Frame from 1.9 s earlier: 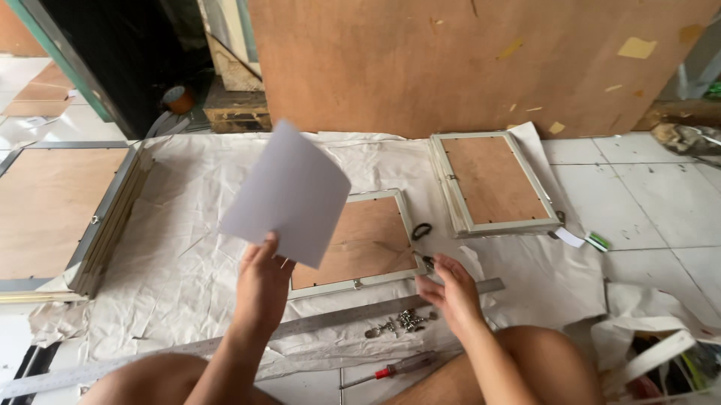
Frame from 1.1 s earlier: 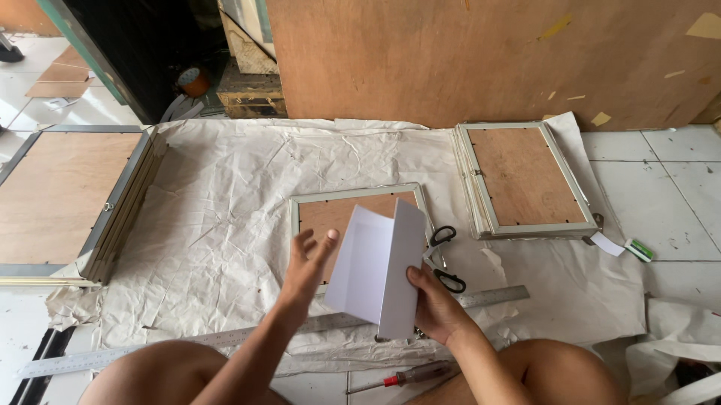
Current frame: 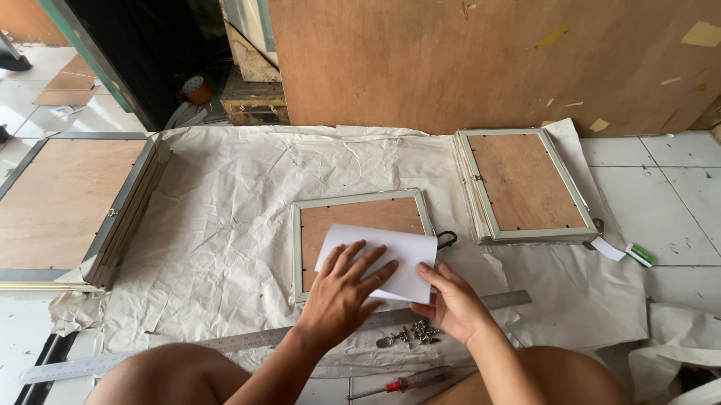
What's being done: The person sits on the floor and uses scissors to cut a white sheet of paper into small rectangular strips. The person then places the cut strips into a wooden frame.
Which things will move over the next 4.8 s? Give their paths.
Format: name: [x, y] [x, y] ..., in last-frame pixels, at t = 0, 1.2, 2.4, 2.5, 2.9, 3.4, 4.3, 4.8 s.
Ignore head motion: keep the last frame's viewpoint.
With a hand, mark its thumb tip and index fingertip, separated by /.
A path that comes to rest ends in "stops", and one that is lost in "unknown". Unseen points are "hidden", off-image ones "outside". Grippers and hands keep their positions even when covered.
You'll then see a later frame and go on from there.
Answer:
white paper sheet: [381, 260] [379, 283] [378, 283] [378, 283] [377, 282] [379, 287] [379, 320] [379, 332]
left hand: [385, 305]/[397, 260] [368, 278]/[356, 261] [374, 275]/[360, 272] [375, 276]/[360, 270] [373, 279]/[358, 268] [370, 285]/[359, 274] [371, 309]/[364, 291] [376, 324]/[368, 301]
right hand: [419, 268]/[418, 260] [420, 273]/[411, 273] [424, 256]/[422, 271] [423, 255]/[421, 271] [423, 256]/[422, 271] [404, 260]/[407, 263] [382, 292]/[382, 298] [376, 275]/[378, 282]

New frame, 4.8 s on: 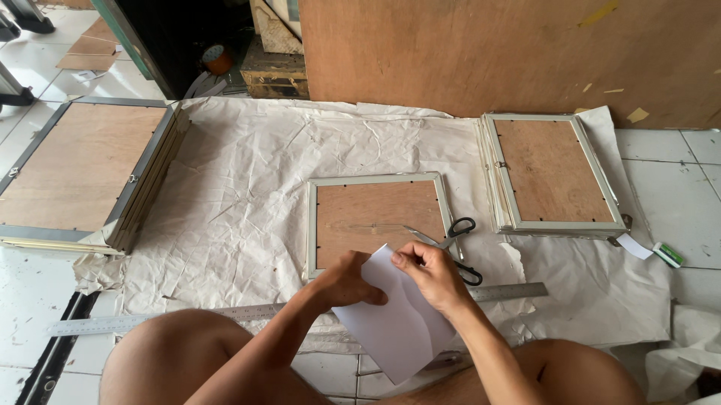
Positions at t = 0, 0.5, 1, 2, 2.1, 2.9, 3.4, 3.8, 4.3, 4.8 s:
white paper sheet: [392, 313] [382, 288] [377, 251] [380, 239] [381, 244] [355, 210] stops
black-handled scissors: [444, 245] [444, 245] [444, 245] [462, 289] [455, 285] [450, 262] [404, 275] [403, 275] [396, 276] [388, 272]
left hand: [389, 305]/[382, 282] [386, 275]/[376, 258] [363, 254]/[350, 231] [362, 245]/[358, 225] [364, 249]/[357, 228] [336, 216]/[320, 199] [343, 219]/[328, 200] stops
right hand: [392, 256]/[393, 263] [392, 265]/[395, 265] [437, 222]/[433, 218] [467, 268]/[452, 268] [454, 270]/[452, 269] [420, 278]/[418, 265] [399, 302]/[397, 299] [400, 297]/[399, 299] [401, 295]/[397, 299] [399, 290]/[398, 303]

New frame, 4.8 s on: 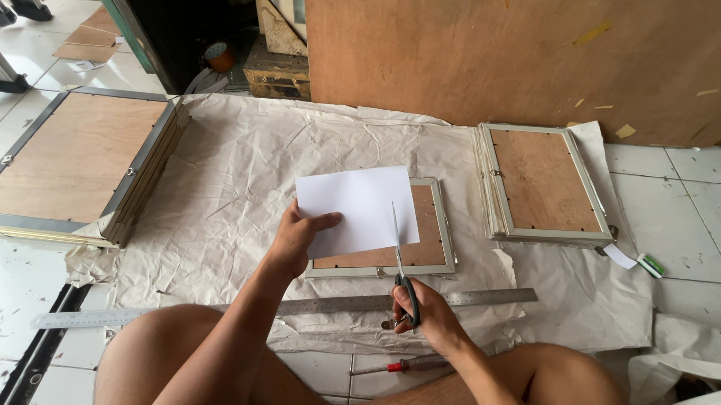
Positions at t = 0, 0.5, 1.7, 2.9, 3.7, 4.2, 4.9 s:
white paper sheet: [356, 211] [353, 212] [369, 226] [373, 239] [375, 252] [373, 248] [347, 217]
black-handled scissors: [400, 263] [397, 264] [409, 265] [413, 261] [422, 259] [438, 251] [389, 275]
left hand: [338, 217]/[326, 198] [337, 216]/[324, 196] [353, 230]/[346, 212] [359, 244]/[350, 226] [369, 257]/[360, 237] [370, 253]/[361, 233] [343, 229]/[331, 205]
right hand: [395, 290]/[393, 303] [392, 289]/[393, 304] [399, 281]/[400, 299] [405, 273]/[403, 295] [415, 265]/[417, 284] [411, 277]/[417, 274] [381, 306]/[381, 311]

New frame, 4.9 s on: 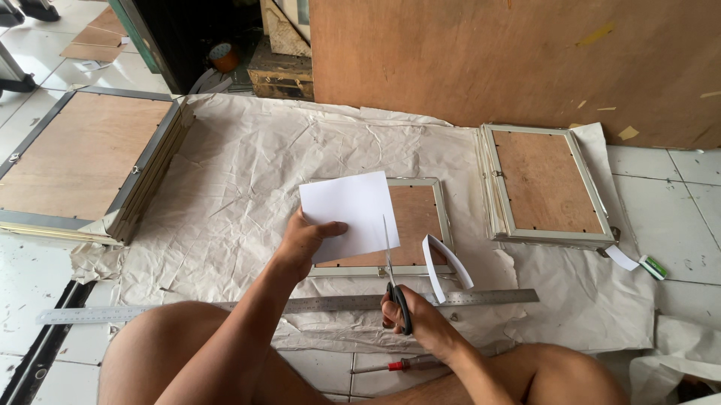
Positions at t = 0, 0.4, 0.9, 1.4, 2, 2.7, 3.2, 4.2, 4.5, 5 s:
white paper sheet: [349, 216] [353, 219] [354, 220] [353, 219] [354, 219] [351, 218] [358, 226] [365, 234] [373, 245] [373, 248]
left hand: [345, 228]/[333, 204] [349, 231]/[340, 209] [351, 232]/[341, 210] [350, 231]/[342, 209] [351, 231]/[342, 210] [347, 229]/[334, 208] [355, 239]/[345, 217] [364, 248]/[355, 225] [372, 256]/[364, 235] [372, 258]/[366, 237]
right hand: [383, 305]/[383, 310] [381, 303]/[386, 311] [381, 298]/[387, 308] [380, 301]/[383, 309] [380, 301]/[384, 309] [374, 301]/[384, 313] [384, 294]/[385, 311] [388, 288]/[389, 307] [393, 281]/[394, 302] [394, 279]/[394, 303]

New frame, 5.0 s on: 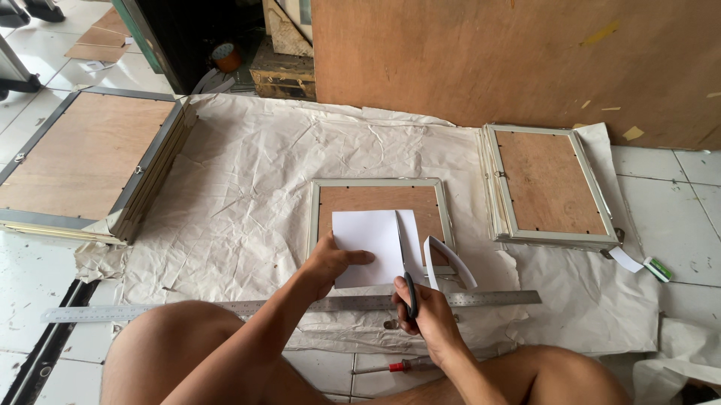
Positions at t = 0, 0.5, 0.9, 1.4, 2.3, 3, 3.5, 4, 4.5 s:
white paper sheet: [375, 249] [373, 254] [381, 255] [353, 222] [355, 223] [354, 223] [369, 237] [370, 240] [372, 248]
black-handled scissors: [404, 268] [409, 270] [423, 257] [404, 272] [381, 281] [379, 283] [389, 278] stops
left hand: [374, 259]/[368, 238] [379, 264]/[373, 243] [388, 267]/[390, 248] [359, 235]/[347, 216] [361, 236]/[349, 217] [359, 236]/[349, 214] [376, 250]/[369, 233] [376, 252]/[367, 231] [378, 258]/[366, 239]
right hand: [396, 280]/[396, 304] [399, 277]/[404, 296] [402, 283]/[406, 286] [390, 289]/[385, 299] [372, 305]/[379, 314] [367, 309]/[376, 322] [377, 296]/[381, 313] [375, 298]/[385, 316] [382, 288]/[383, 315]

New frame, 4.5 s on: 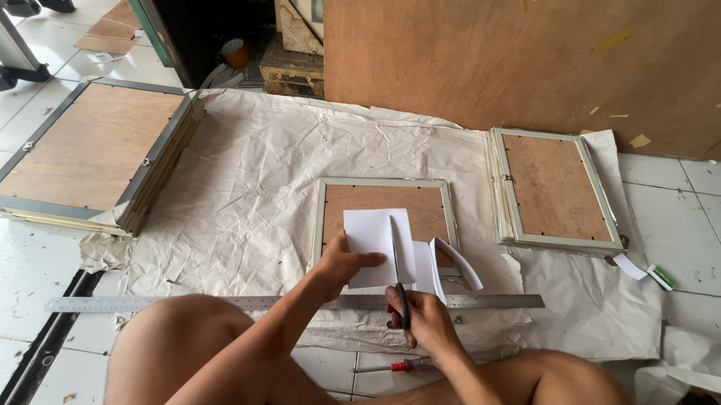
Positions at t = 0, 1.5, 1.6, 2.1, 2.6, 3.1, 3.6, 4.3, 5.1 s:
white paper sheet: [379, 247] [375, 256] [377, 257] [385, 253] [363, 213] [376, 222] [375, 221] [373, 221] [383, 242]
black-handled scissors: [399, 278] [405, 276] [405, 281] [432, 261] [395, 285] [386, 282] [385, 280] [383, 282] [390, 281]
folded white paper strip: hidden [413, 245] [432, 213] stops
left hand: [385, 258]/[372, 238] [391, 266]/[386, 247] [391, 270]/[384, 250] [392, 268]/[393, 249] [366, 231]/[363, 221] [378, 241]/[378, 230] [377, 241]/[377, 230] [374, 240]/[376, 231] [381, 244]/[375, 254]
right hand: [388, 288]/[388, 315] [393, 284]/[400, 313] [390, 287]/[404, 316] [404, 285]/[410, 285] [384, 302]/[384, 314] [378, 302]/[379, 320] [380, 299]/[380, 321] [372, 302]/[378, 324] [379, 295]/[381, 321]

